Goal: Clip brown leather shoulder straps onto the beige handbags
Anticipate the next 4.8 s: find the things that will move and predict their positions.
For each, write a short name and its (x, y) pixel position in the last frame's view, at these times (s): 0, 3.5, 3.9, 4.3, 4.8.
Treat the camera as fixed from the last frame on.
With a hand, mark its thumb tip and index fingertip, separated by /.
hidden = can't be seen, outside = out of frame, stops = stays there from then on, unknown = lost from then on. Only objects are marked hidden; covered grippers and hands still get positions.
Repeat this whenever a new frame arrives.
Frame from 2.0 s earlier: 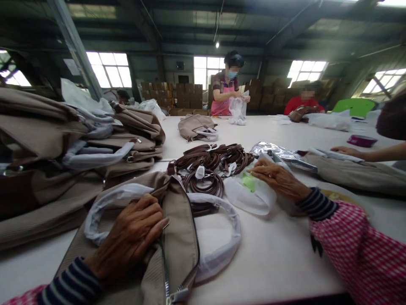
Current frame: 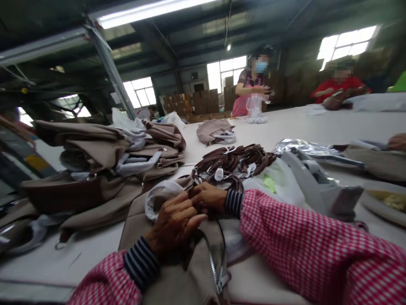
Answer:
beige handbag with wrapped handles: (181, 254) hidden (180, 211) (189, 251) (186, 250)

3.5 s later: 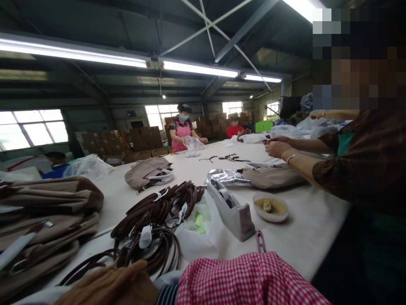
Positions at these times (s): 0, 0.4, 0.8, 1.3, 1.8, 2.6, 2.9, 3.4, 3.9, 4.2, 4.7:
coiled brown leather strap: (151, 247) (151, 247) (151, 247) (151, 247) (147, 258) (157, 292) (166, 280) stops
tightly coiled brown leather strap: hidden hidden hidden hidden hidden hidden (156, 219) (155, 220) (136, 294) (144, 290) (144, 290)

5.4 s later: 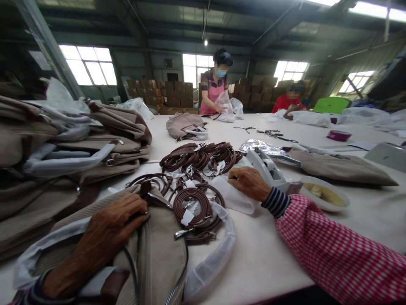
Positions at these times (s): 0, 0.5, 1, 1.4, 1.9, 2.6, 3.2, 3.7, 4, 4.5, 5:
beige handbag with wrapped handles: (130, 258) (130, 261) (128, 262) (126, 266) (126, 288) outside stops
right hand: (230, 180)/(231, 182) (232, 180)/(235, 185) (257, 210)/(262, 218) (228, 183)/(230, 178) (242, 199)/(239, 193) (210, 241)/(221, 254) (210, 244)/(216, 256) (209, 240)/(212, 254) (207, 237)/(213, 249) (203, 246)/(201, 252) (195, 241)/(183, 239)

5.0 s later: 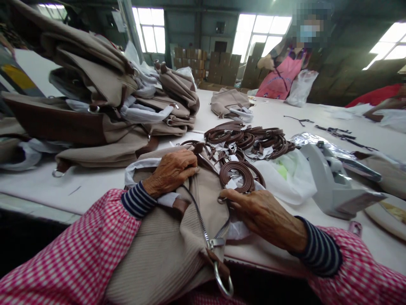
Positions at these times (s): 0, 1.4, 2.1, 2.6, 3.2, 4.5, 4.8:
tightly coiled brown leather strap: (237, 178) (233, 166) (217, 164) (215, 163) stops
left hand: (200, 167)/(194, 171) (196, 162)/(194, 168) (193, 161)/(191, 166) (194, 161)/(192, 167) (188, 165)/(191, 169) (193, 166)/(190, 169) (190, 166)/(191, 168)
right hand: (236, 205)/(225, 199) (234, 187)/(230, 194) (198, 185)/(195, 190) (195, 184)/(192, 187) (195, 183)/(190, 182) stops

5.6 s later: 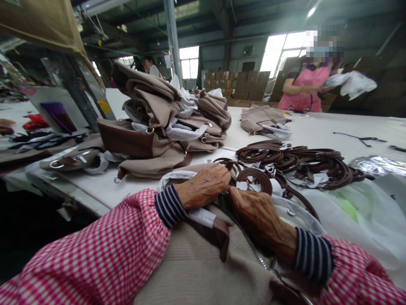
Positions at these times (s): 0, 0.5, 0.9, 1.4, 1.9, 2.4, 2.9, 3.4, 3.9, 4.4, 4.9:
beige handbag with wrapped handles: (211, 252) (211, 255) (213, 256) (209, 255) (206, 256) (213, 256) (214, 252) (215, 245) (214, 247) (214, 253) (213, 253)
tightly coiled brown leather strap: (254, 183) (254, 184) (253, 185) (255, 181) (274, 182) stops
left hand: (223, 186)/(228, 187) (220, 183)/(230, 182) (225, 189)/(223, 192) (224, 186)/(224, 187) (229, 186)/(227, 189) (240, 182)/(240, 185) (237, 189)/(239, 190) (240, 184)/(240, 190) (238, 182)/(237, 189) stops
right hand: (236, 199)/(235, 206) (234, 202)/(231, 205) (235, 202)/(230, 205) (234, 194)/(233, 192) (239, 198)/(241, 201) (240, 189)/(237, 192) (239, 188)/(242, 195) (268, 183)/(273, 191) (245, 172)/(250, 179) (240, 177)/(245, 189) (237, 179)/(240, 189)

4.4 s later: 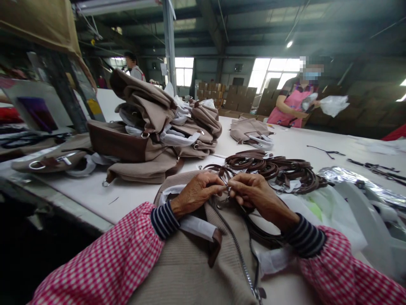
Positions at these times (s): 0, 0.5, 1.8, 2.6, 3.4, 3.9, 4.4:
beige handbag with wrapped handles: (203, 252) (202, 253) (203, 252) (198, 256) (238, 248) (222, 227) (212, 215)
tightly coiled brown leather strap: (255, 185) (255, 185) (255, 185) (265, 202) hidden hidden hidden
left hand: (227, 187)/(225, 194) (226, 186)/(224, 193) (221, 189)/(223, 194) (209, 197)/(207, 214) (236, 196)/(228, 215) unknown
right hand: (228, 181)/(232, 192) (226, 183)/(228, 193) (225, 185)/(230, 199) (249, 214)/(247, 211) unknown

